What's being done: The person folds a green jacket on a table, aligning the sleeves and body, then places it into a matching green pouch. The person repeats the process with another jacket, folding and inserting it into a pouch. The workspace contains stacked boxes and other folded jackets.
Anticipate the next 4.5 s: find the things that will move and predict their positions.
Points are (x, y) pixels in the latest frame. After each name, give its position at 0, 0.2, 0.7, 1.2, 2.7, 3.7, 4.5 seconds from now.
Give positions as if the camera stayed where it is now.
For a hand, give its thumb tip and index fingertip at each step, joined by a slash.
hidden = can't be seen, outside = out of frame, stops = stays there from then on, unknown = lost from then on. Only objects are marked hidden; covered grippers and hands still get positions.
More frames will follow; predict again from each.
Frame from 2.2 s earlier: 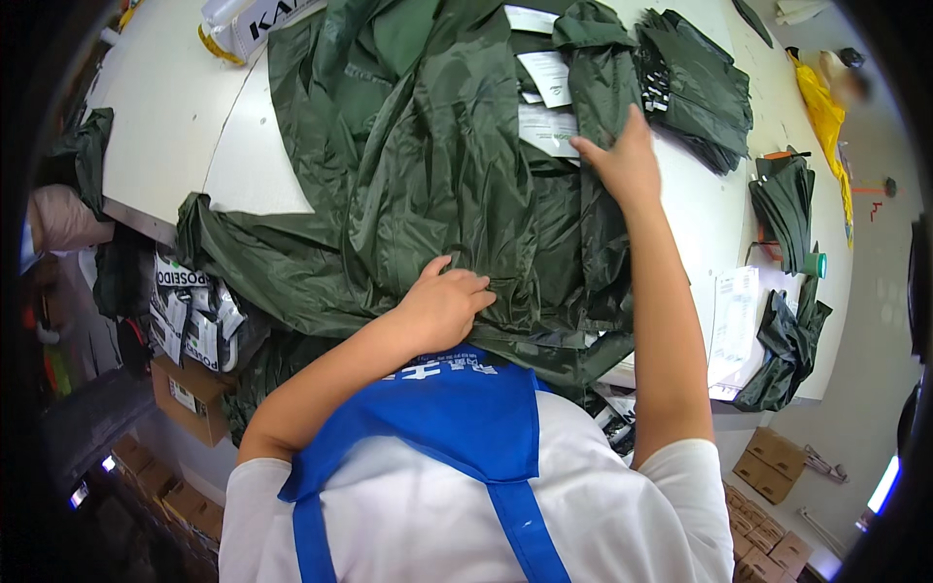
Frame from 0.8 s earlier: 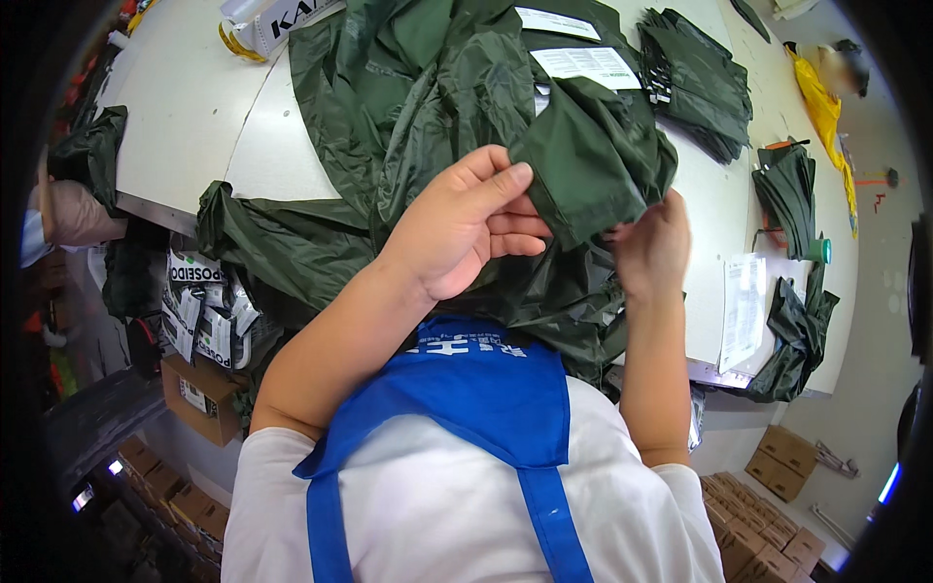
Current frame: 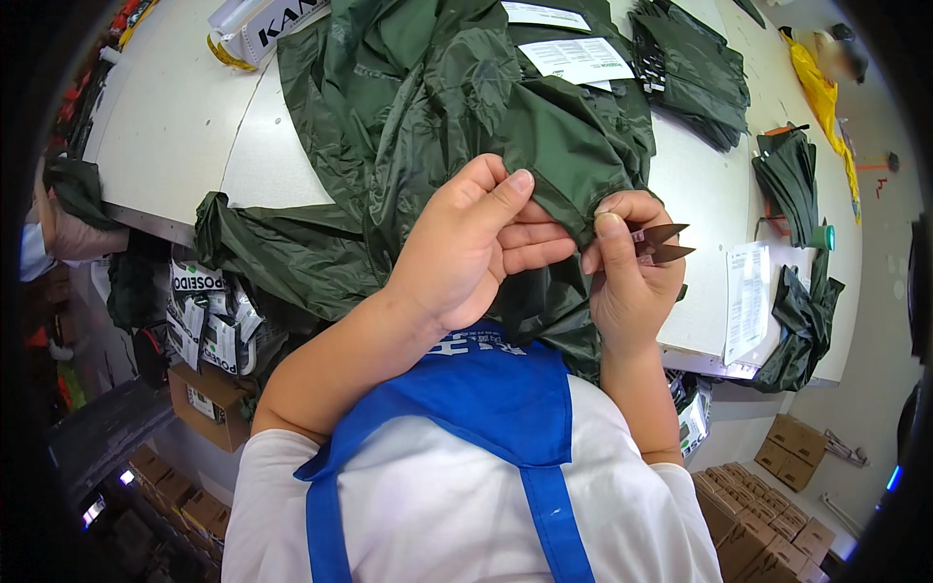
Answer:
dark green rain jacket: (437, 138) (438, 137) (448, 133) (450, 139) (441, 136) (447, 137) (417, 106)
small metal thread snips: (655, 243) (658, 241) (607, 239) (609, 245) (708, 307) (631, 272) (632, 200)
left hand: (518, 169)/(531, 178) (510, 164)/(524, 177) (513, 165)/(535, 168) (516, 169)/(540, 179) (516, 170)/(524, 184) (519, 168)/(542, 176) (474, 177)/(515, 122)
right hand: (596, 223)/(606, 215) (686, 251)/(645, 198) (585, 254)/(611, 223) (590, 250)/(613, 228) (679, 299)/(640, 311) (585, 236)/(596, 231) (583, 210)/(582, 182)

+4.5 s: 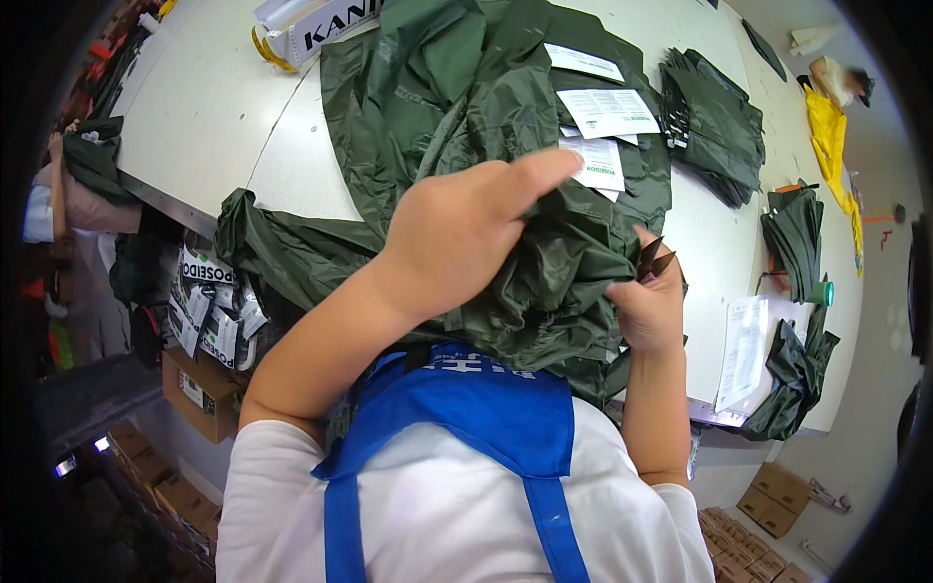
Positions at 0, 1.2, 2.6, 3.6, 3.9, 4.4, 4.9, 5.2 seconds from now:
dark green rain jacket: (474, 153) (467, 186) (482, 187) (447, 181) (450, 183) (493, 202) (448, 196) (418, 193)
left hand: (519, 229)/(566, 187) (435, 166)/(438, 156) (531, 260)/(520, 239) (384, 171)/(344, 156) (363, 168)/(359, 134) (383, 219)/(398, 217) (401, 267)/(403, 235) (393, 332)/(404, 320)
right hand: (608, 267)/(610, 241) (650, 240)/(662, 213) (578, 242)/(586, 239) (567, 203)/(567, 199) (599, 172)/(600, 169) (770, 123)/(763, 119) unknown

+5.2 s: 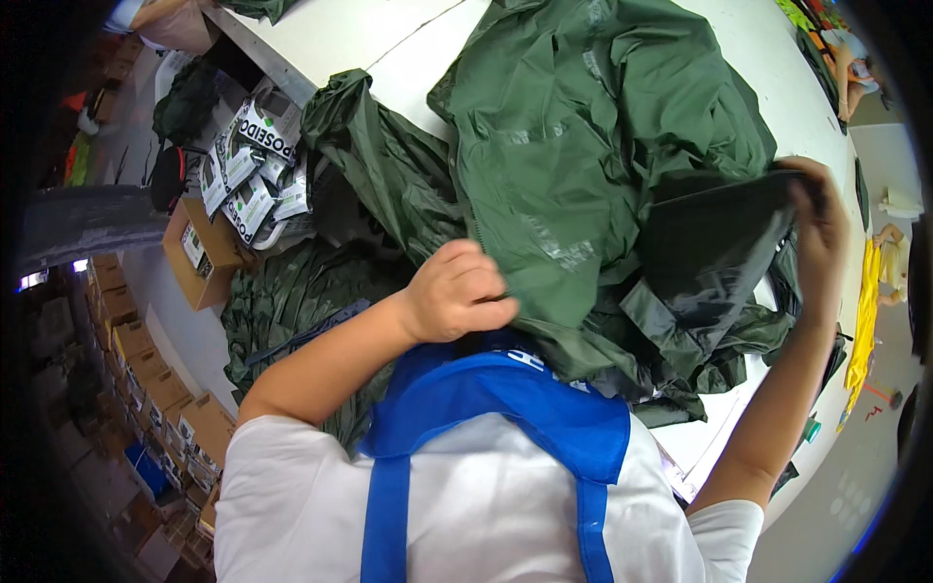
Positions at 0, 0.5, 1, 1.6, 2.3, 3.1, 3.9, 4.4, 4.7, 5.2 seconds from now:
dark green rain jacket: (598, 182) (580, 175) (585, 175) (611, 188) (619, 208) (635, 216) (697, 249) (695, 252) (694, 239) (700, 282)
small metal thread snips: hidden hidden (561, 221) (647, 168) (666, 190) hidden hidden (663, 171) (696, 224) (688, 336)
left hand: (494, 298)/(515, 292) (446, 131)/(446, 119) (457, 118)/(457, 116) (586, 150)/(588, 138) (597, 190)/(604, 179) outside outside (624, 81)/(665, 33) (697, 18)/outside outside
right hand: (801, 198)/(792, 175) (543, 242)/(540, 231) (548, 235)/(550, 229) (605, 173)/(624, 161) (632, 187)/(646, 175) (717, 394)/(718, 395) (670, 471)/(679, 462) (645, 167)/(633, 174) (685, 226)/(688, 234) (688, 440)/(688, 448)

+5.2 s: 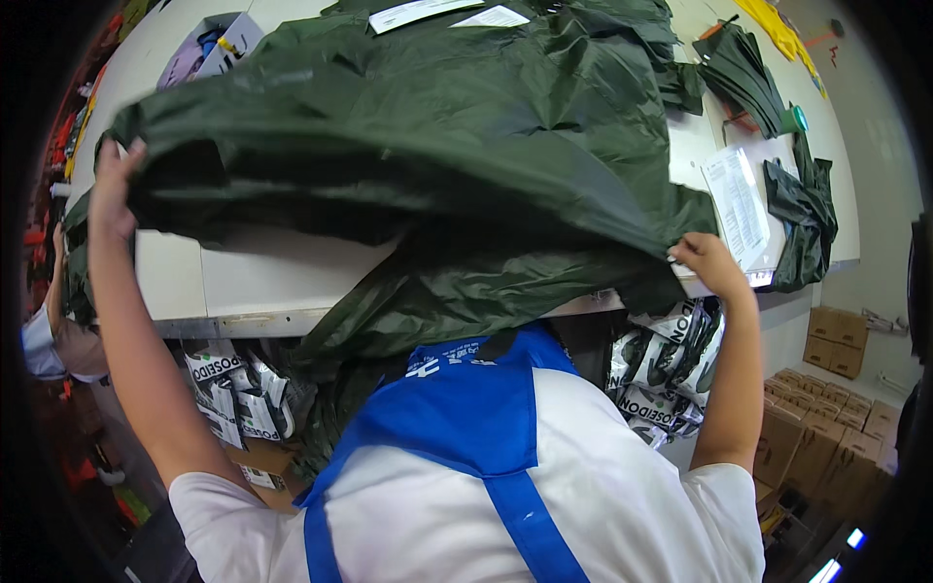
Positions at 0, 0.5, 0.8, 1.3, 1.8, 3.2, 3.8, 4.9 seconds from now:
dark green rain jacket: (452, 160) (453, 165) (460, 152) (465, 165) (459, 176) (442, 204) (366, 222) (318, 244)
small metal thread snips: (542, 188) (621, 224) (607, 212) (612, 209) hidden (525, 216) hidden (365, 294)
left hand: (137, 147)/(133, 135) (464, 209)/(469, 183) (490, 210)/(491, 202) (496, 223)/(487, 216) (449, 206)/(438, 196) (367, 274)/(357, 262) (328, 327)/(310, 310) (316, 308)/(313, 323)
right hand: (670, 250)/(682, 255) (607, 236)/(612, 225) (599, 221)/(603, 216) (602, 226)/(611, 224) (653, 208)/(659, 203) (521, 235)/(526, 226) (347, 308)/(320, 302) (350, 304)/(324, 299)

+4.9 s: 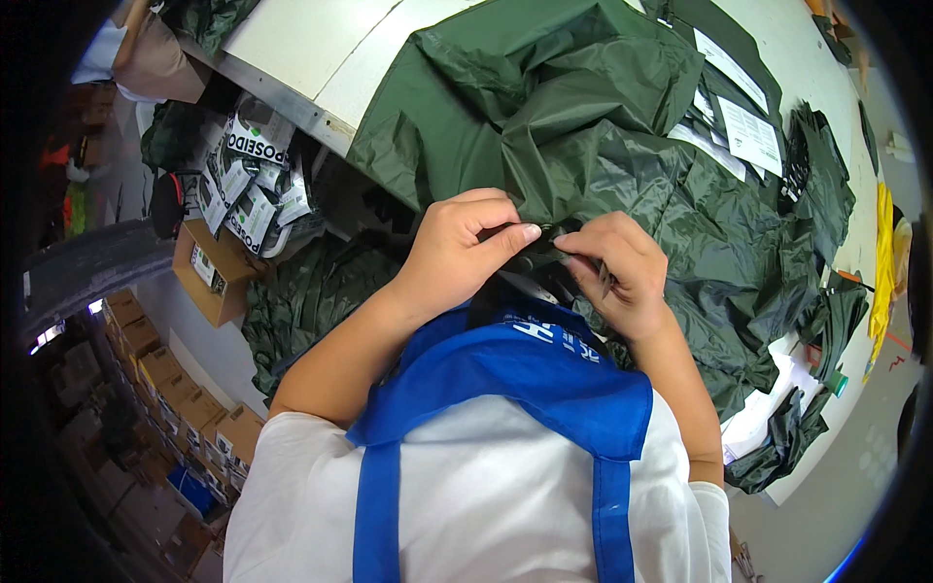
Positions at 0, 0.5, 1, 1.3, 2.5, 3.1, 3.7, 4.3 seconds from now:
dark green rain jacket: (598, 189) (599, 193) (594, 193) (584, 174) (558, 132) (574, 147) (580, 161) (612, 128)
small metal thread snips: (605, 277) (597, 293) (596, 307) (617, 235) hidden (674, 115) (691, 136) (761, 171)
left hand: (531, 234)/(507, 240) (534, 245)/(506, 251) (537, 271)/(512, 260) (531, 307)/(527, 294) (404, 65)/(436, 43) (356, 86)/(367, 70) (628, 87)/(621, 73) (659, 194)/(693, 174)
right hand: (566, 262)/(565, 242) (553, 287)/(557, 265) (558, 269)/(573, 258) (563, 243)/(574, 204) (621, 72)/(644, 84) (663, 116)/(676, 108) (675, 121)/(677, 120) (740, 148)/(718, 132)

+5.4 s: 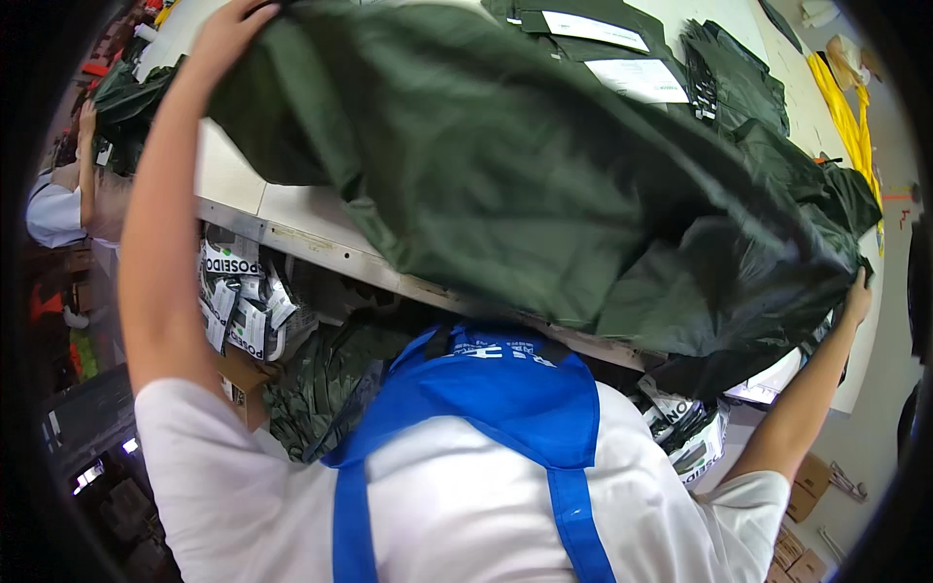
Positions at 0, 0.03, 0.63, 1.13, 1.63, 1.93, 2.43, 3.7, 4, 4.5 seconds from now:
dark green rain jacket: (547, 197) (572, 183) (549, 215) (538, 256) (544, 220) (578, 254) (556, 235) (556, 82) (641, 69) (565, 144)
left hand: (254, 45)/(253, 37) (282, 24)/(277, 2) (323, 225)/(295, 221) (202, 40)/(208, 40) outside/(713, 562) (549, 159)/(581, 145) (358, 182)/(349, 199) unknown
right hand: (860, 280)/(854, 291) (862, 276)/(857, 287) (704, 368)/(706, 352) (849, 363)/(852, 341) (791, 272)/(788, 259) (784, 280)/(787, 267) (787, 321)/(794, 315) unknown

